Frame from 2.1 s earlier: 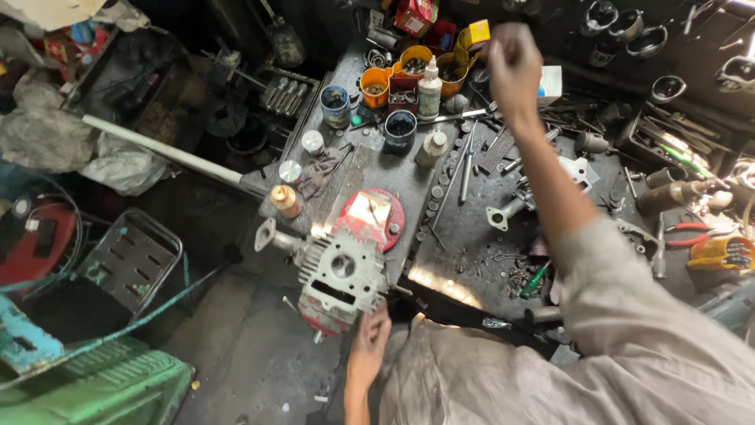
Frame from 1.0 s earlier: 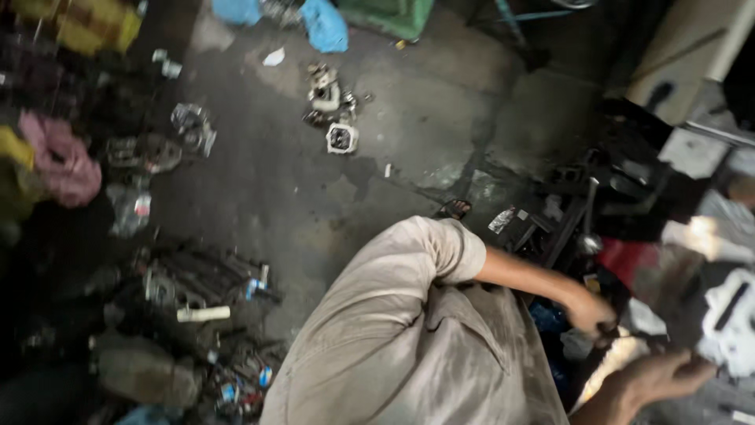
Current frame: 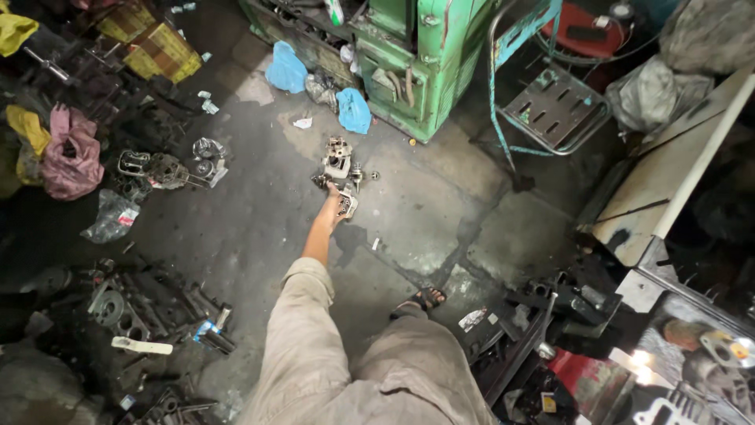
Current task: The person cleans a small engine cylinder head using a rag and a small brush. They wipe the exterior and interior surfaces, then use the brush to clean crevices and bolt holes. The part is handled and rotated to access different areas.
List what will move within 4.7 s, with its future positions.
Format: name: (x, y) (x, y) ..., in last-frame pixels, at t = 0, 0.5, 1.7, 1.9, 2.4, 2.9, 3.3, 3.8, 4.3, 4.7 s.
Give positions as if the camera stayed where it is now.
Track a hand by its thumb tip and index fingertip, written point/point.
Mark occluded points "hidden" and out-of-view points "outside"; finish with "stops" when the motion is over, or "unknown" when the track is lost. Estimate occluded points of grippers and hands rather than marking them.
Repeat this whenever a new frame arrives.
left hand: (334, 167)/(354, 181) (284, 209)/(309, 208) (290, 260)/(321, 252) (288, 265)/(315, 256) (390, 339)/(380, 333) (411, 336)/(404, 329) (473, 346)/(466, 343) outside outside outside
right hand: (612, 408)/(613, 399) outside/(597, 416) outside outside outside outside outside outside outside outside

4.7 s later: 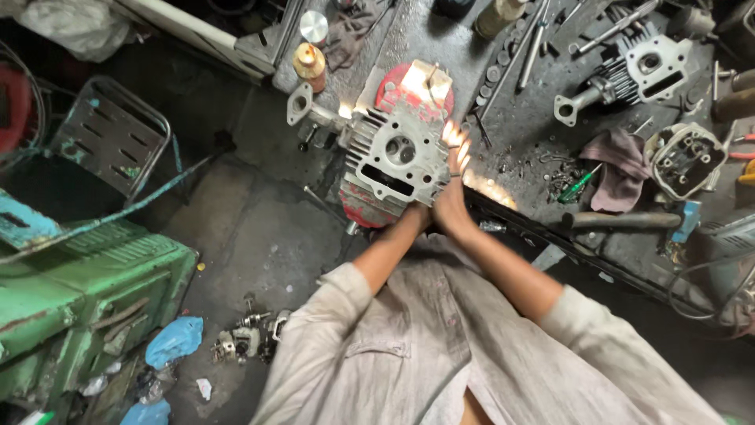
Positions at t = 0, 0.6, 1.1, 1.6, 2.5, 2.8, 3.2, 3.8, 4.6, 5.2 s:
left hand: (435, 163)/(456, 163) (429, 162)/(450, 160) (429, 156)/(450, 156) (428, 162)/(448, 162) (427, 159)/(448, 155) (432, 164)/(452, 161) (433, 162)/(453, 158) (433, 159)/(454, 155) (452, 145)/(464, 131) (457, 143)/(472, 128)
right hand: (433, 162)/(456, 130) (442, 144)/(466, 115) (440, 160)/(453, 125) (454, 140)/(479, 111) (454, 145)/(482, 115) (450, 138)/(478, 110) (452, 123)/(482, 96) (437, 155)/(450, 121) (451, 147)/(449, 137) (460, 135)/(454, 126)

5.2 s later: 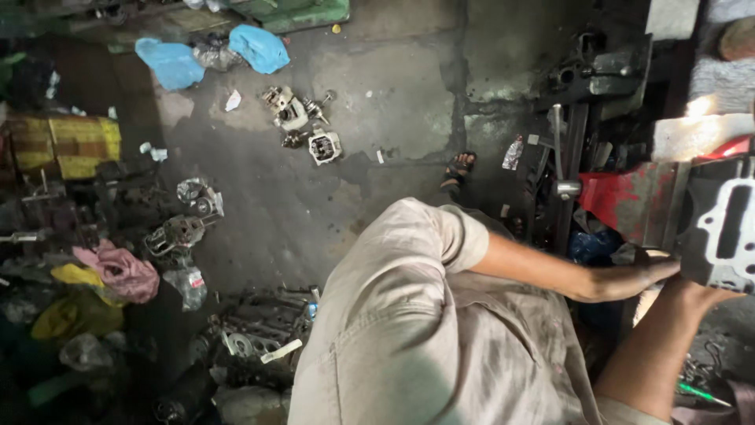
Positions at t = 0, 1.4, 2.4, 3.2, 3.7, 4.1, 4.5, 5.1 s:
left hand: (707, 254)/(720, 259) (650, 236)/(659, 256) (647, 234)/(662, 248) (624, 227)/(631, 244) (626, 230)/(631, 248) (620, 235)/(622, 253) (630, 231)/(633, 251) (632, 227)/(639, 245)
right hand: (702, 248)/(702, 235) (696, 244)/(738, 240) (749, 244)/outside (752, 252)/outside (708, 245)/outside (711, 244)/outside (704, 241)/(753, 245) (717, 245)/(753, 256)

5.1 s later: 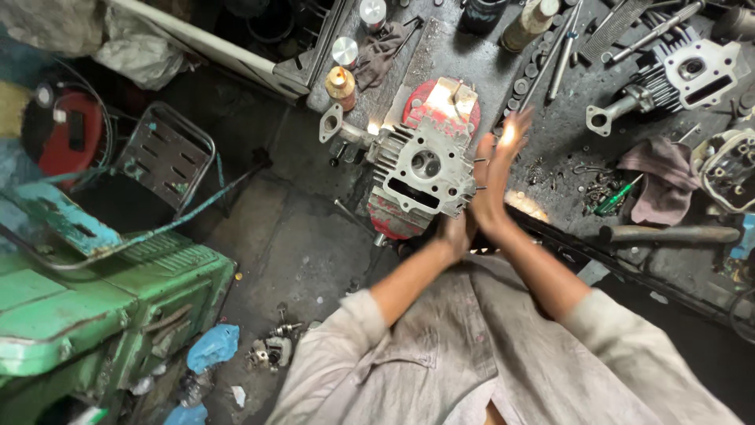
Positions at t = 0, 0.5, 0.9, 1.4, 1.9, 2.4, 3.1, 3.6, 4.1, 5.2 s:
left hand: (454, 184)/(477, 179) (460, 185)/(483, 181) (458, 181)/(481, 176) (456, 183)/(477, 176) (457, 183)/(476, 177) (458, 179)/(480, 172) (457, 176)/(479, 165) (460, 173)/(484, 161) (458, 175)/(482, 159) (458, 167)/(482, 155)
right hand: (479, 151)/(501, 128) (470, 168)/(481, 137) (470, 167)/(486, 138) (467, 157)/(494, 125) (483, 147)/(518, 119) (464, 168)/(486, 132) (481, 150)/(504, 121) (472, 161)/(493, 128) (472, 152)/(500, 123) (465, 172)/(483, 139)

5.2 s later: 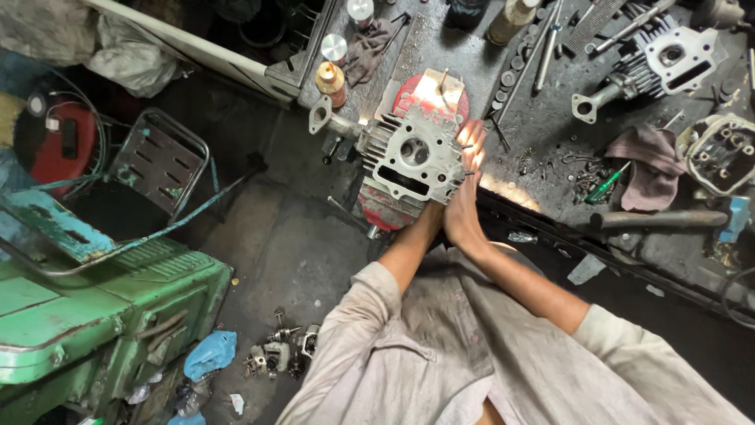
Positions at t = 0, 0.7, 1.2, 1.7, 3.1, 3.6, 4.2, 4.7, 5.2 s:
pinkish-purple rag: (646, 166) (646, 166) (646, 166) (646, 166) (563, 249) (507, 261) (500, 246) (569, 196) (682, 123)
thin black rubber tube: hidden hidden (450, 225) (562, 147) stops
small steel engine valve: hidden hidden hidden hidden (573, 195) (555, 214) (543, 196) (564, 174) (661, 105)
left hand: (449, 159)/(473, 147) (440, 211)/(451, 195) (399, 284)/(417, 280) (406, 175)/(414, 145) (557, 199)/(557, 189) (544, 211)/(542, 205) (523, 201)/(521, 194) (565, 160)/(562, 150) (646, 114)/(641, 101)
right hand: (455, 162)/(472, 128) (484, 137)/(496, 118) (453, 216)/(461, 220) (457, 182)/(440, 171) (592, 210)/(586, 185) (552, 231)/(518, 231) (510, 237)/(504, 237) (627, 147)/(605, 143) (751, 104)/(722, 85)

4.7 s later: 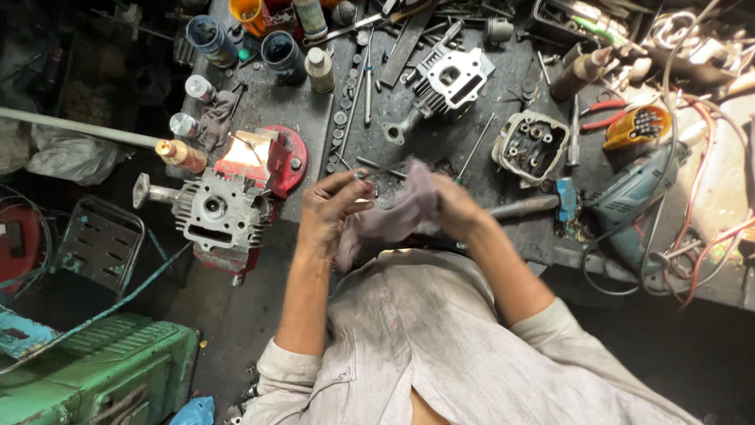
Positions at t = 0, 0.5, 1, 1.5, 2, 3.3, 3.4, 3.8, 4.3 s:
pinkish-purple rag: (399, 213) (441, 137) (454, 157) (465, 125) (381, 160) (340, 222) (344, 226) (322, 222) (367, 238)
small steel engine valve: (366, 198) (418, 126) (448, 147) (435, 146) hidden (300, 230) (301, 233) (280, 241) (214, 135)
left hand: (358, 187)/(362, 177) (402, 138)/(404, 126) (432, 160)/(429, 153) (419, 166)/(409, 150) (368, 188)/(349, 159) (295, 274)/(266, 272) (282, 276)/(255, 274) (260, 284)/(251, 294) (231, 138)/(223, 128)
right hand: (425, 162)/(410, 162) (469, 115)/(458, 101) (446, 160)/(437, 136) (462, 117)/(436, 106) (399, 147)/(372, 159) (307, 242)/(322, 233) (316, 244)/(331, 236) (312, 234)/(335, 202) (405, 230)/(379, 203)

